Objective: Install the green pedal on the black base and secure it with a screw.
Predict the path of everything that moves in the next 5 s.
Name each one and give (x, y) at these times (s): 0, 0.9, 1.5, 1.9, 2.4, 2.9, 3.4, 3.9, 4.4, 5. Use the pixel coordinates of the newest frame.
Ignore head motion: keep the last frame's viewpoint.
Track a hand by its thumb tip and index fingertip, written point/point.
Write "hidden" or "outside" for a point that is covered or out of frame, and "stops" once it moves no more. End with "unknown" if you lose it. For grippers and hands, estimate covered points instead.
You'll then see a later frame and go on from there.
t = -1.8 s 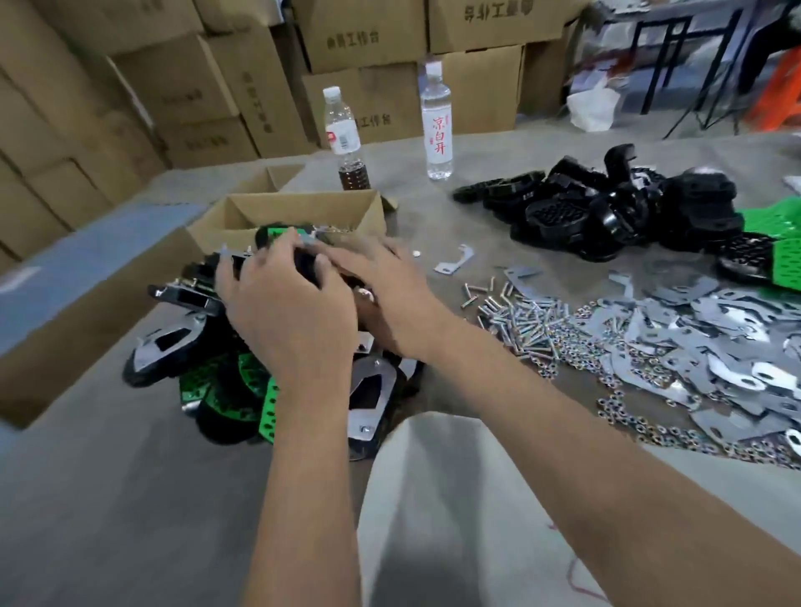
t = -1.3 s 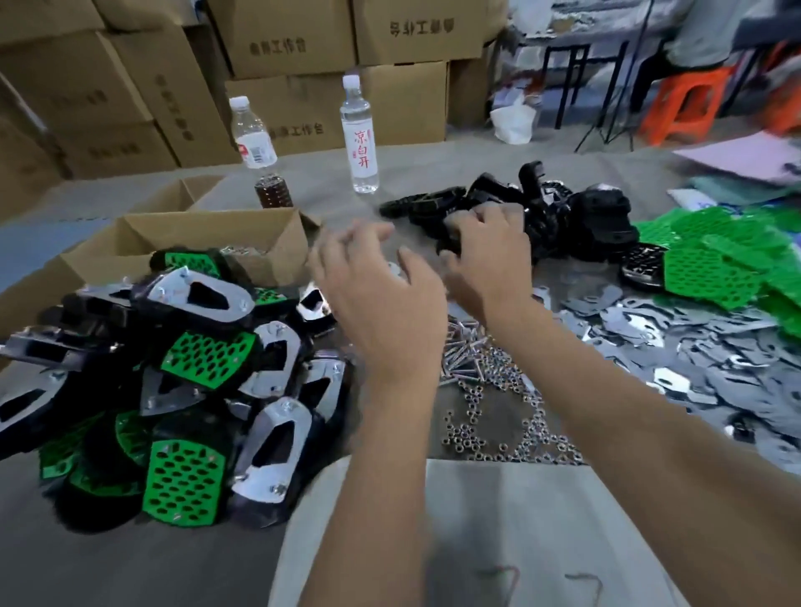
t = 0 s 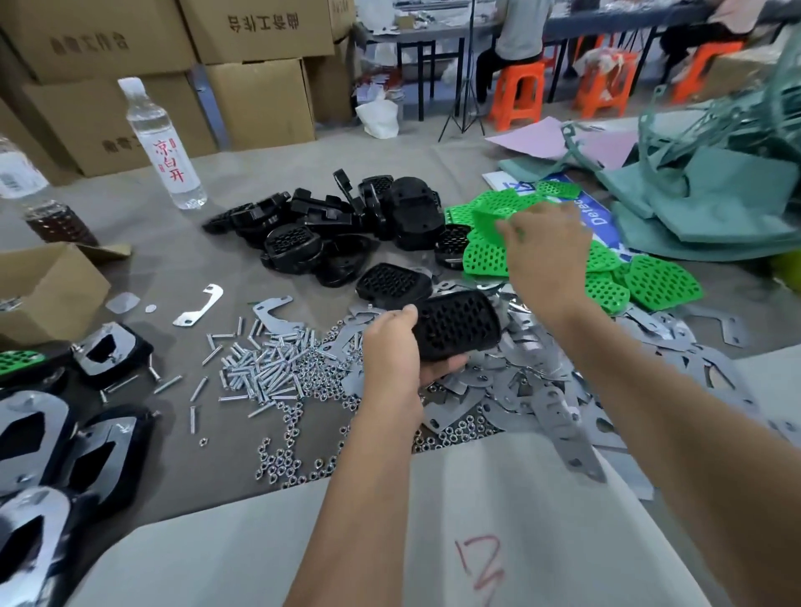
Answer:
black pedal base: (456, 324) (375, 358) (376, 362) (373, 365) (374, 364) (368, 365) (368, 363) (356, 370) (347, 364) (349, 373)
green perforated pedal plate: (532, 232) (395, 348) (388, 358) (387, 359) (384, 360) (381, 362) (378, 361) (367, 369) (354, 362) (355, 373)
left hand: (416, 309)/(428, 318) (333, 345)/(340, 365) (333, 342)/(350, 354) (329, 347)/(353, 351) (327, 347)/(352, 353) (367, 362)/(347, 360) (358, 355)/(354, 347) (360, 348)/(350, 349) (343, 345)/(338, 347) (367, 364)/(335, 356)
right hand: (503, 218)/(511, 245) (400, 337)/(387, 340) (384, 358)/(397, 326) (383, 361)/(386, 326) (382, 362)/(387, 321) (390, 333)/(385, 343) (398, 337)/(378, 341) (397, 366)/(372, 349) (387, 351)/(362, 342) (387, 361)/(365, 353)

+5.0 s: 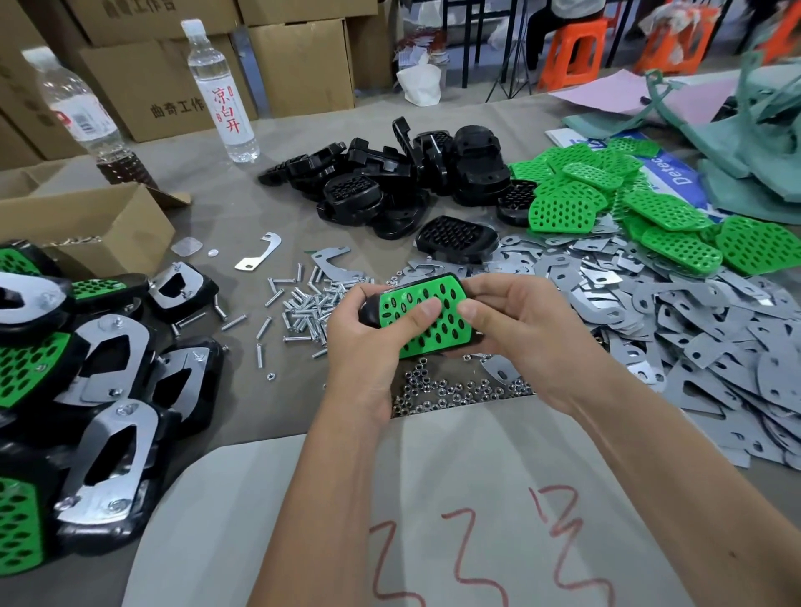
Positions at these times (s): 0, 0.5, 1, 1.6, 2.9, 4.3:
black pedal base: (419, 317) (429, 310) (427, 315) (433, 317) (431, 272) (401, 322)
green perforated pedal plate: (425, 317) (431, 324) (430, 330) (438, 309) (441, 276) (406, 337)
left hand: (441, 307)/(404, 300) (446, 301)/(432, 289) (450, 306)/(436, 288) (441, 320)/(428, 296) (400, 291)/(405, 298) (410, 293)/(386, 301)
right hand: (459, 307)/(438, 297) (455, 318)/(439, 294) (448, 319)/(438, 305) (474, 289)/(460, 284) (467, 282)/(456, 279) (434, 299)/(437, 309)

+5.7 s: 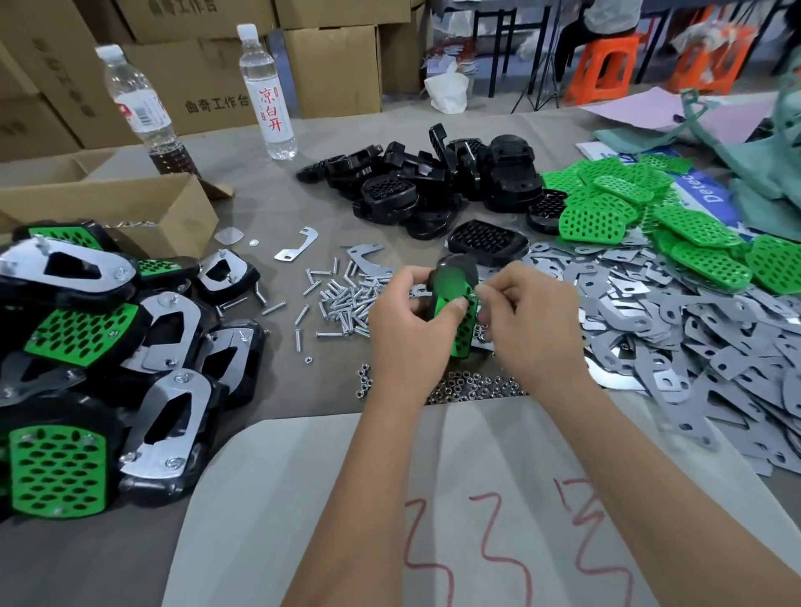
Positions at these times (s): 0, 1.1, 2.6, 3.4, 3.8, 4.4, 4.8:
black pedal base: (452, 304) (382, 289) (359, 286) (388, 283) (413, 283) (423, 276) (426, 277)
green perforated pedal plate: (454, 312) (383, 298) (361, 291) (394, 286) (417, 289) (428, 284) (431, 285)
silver screw: (477, 289) (405, 266) (383, 259) (394, 255) (432, 258) (447, 253) (448, 253)
silver screw: hidden hidden (347, 257) (364, 265) (400, 260) (416, 258) (417, 260)
silver screw: hidden hidden hidden (447, 294) (436, 312) (444, 311) (449, 313)
left hand: (462, 303)/(446, 285) (377, 286)/(373, 271) (347, 277)/(331, 271) (392, 302)/(354, 267) (412, 306)/(376, 263) (428, 309)/(408, 267) (425, 310)/(407, 279)
right hand: (485, 286)/(486, 304) (451, 271)/(444, 282) (416, 300)/(431, 297) (451, 301)/(447, 295) (446, 307)/(440, 312) (460, 314)/(456, 314) (464, 317)/(461, 321)

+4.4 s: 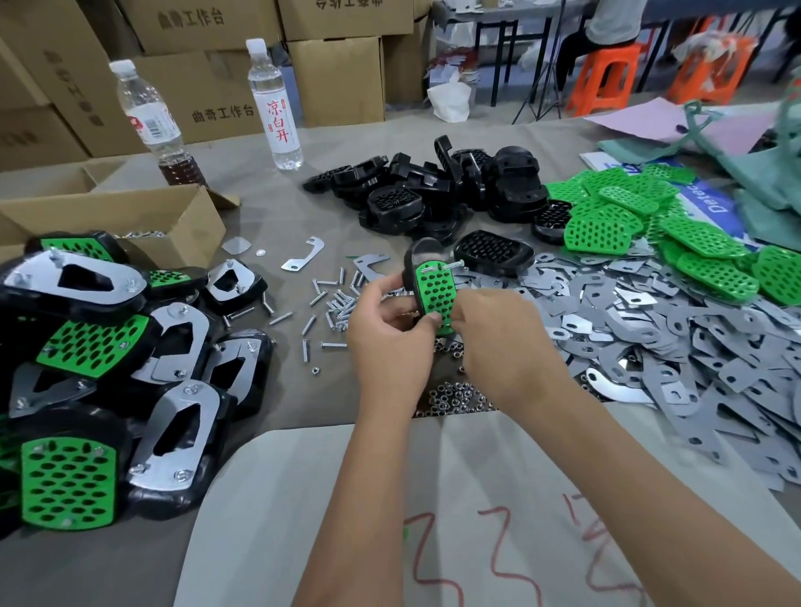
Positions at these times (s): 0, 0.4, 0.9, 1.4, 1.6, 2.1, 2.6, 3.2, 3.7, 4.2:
black pedal base: (431, 287) (433, 288) (432, 283) (427, 302) (422, 304) (424, 304) (444, 297) (451, 300) (446, 308) (471, 323)
green perforated pedal plate: (436, 295) (438, 296) (440, 289) (436, 308) (431, 311) (431, 308) (452, 302) (460, 306) (453, 316) (474, 335)
silver screw: (454, 264) (455, 264) (443, 254) (433, 272) (429, 274) (432, 271) (444, 264) (453, 267) (444, 274) hidden
silver screw: (423, 269) (424, 271) (418, 267) (417, 295) (412, 296) (412, 294) (420, 293) (428, 294) hidden hidden
silver screw: (451, 322) (456, 324) (466, 312) (460, 325) (454, 326) (455, 329) (482, 322) hidden hidden (479, 370)
left hand: (435, 320)/(415, 278) (432, 321)/(415, 290) (446, 321)/(409, 299) (446, 321)/(416, 303) (438, 326)/(411, 306) (437, 321)/(409, 300) (457, 319)/(435, 298) (460, 324)/(441, 300) (422, 285)/(435, 300) (458, 298)/(469, 288)
right hand: (468, 325)/(464, 325) (471, 328)/(468, 331) (474, 293)/(488, 331) (468, 307)/(478, 335) (457, 320)/(478, 334) (457, 318)/(478, 333) (486, 292)/(475, 302) (477, 309)/(472, 314) (473, 318)/(481, 326) (491, 287)/(476, 304)

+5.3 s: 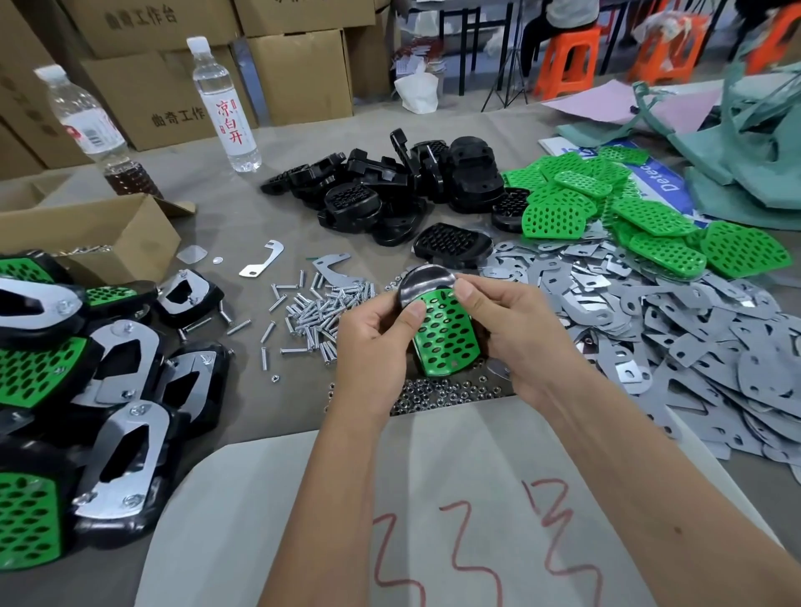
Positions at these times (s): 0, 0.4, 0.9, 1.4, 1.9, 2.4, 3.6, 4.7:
black pedal base: (438, 319) (449, 321) (470, 305) (553, 318) (543, 330) (601, 335) (437, 314) (447, 315)
curved metal bracket: hidden hidden hidden hidden hidden (659, 335) (452, 314) (458, 319)
left hand: (417, 303)/(436, 289) (427, 303)/(446, 294) (507, 251)/(492, 278) (565, 318)/(570, 300) (557, 323)/(548, 300) (607, 326)/(590, 304) (425, 310)/(417, 298) (441, 308)/(436, 289)
right hand: (455, 287)/(438, 279) (461, 291)/(447, 281) (500, 258)/(470, 266) (675, 344)/(697, 321) (669, 305)/(696, 303) (684, 328)/(679, 327) (445, 295)/(456, 277) (460, 293)/(447, 319)

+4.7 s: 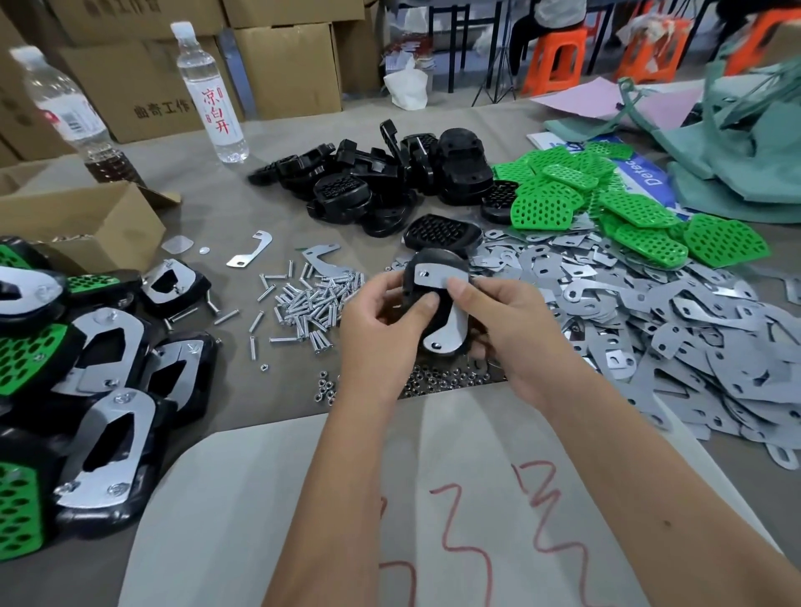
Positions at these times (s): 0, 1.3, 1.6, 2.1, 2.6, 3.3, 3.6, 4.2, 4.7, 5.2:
black pedal base: (437, 303) (468, 286) (462, 294) (464, 286) (446, 305) (596, 249) (596, 255) (565, 259) (490, 290) (475, 291)
curved metal bracket: (448, 307) (482, 282) (477, 289) (475, 289) (454, 312) (604, 252) (604, 258) (571, 262) (499, 295) (485, 297)
curved metal bracket: hidden hidden hidden hidden hidden hidden hidden (470, 272) (417, 314) (427, 306)
left hand: (431, 296)/(426, 277) (448, 293)/(459, 314) (438, 294)/(444, 327) (457, 298)/(450, 324) (430, 292)/(433, 287) (527, 298)/(511, 280) (543, 311)/(505, 292) (444, 264)/(438, 262) (395, 320)/(405, 277) (414, 288)/(426, 292)
right hand: (450, 281)/(437, 307) (482, 256)/(466, 288) (477, 257)/(474, 306) (474, 256)/(468, 288) (450, 287)/(438, 278) (605, 232)/(590, 226) (602, 234)/(599, 229) (570, 240)/(569, 230) (488, 266)/(489, 267) (471, 275)/(477, 267)

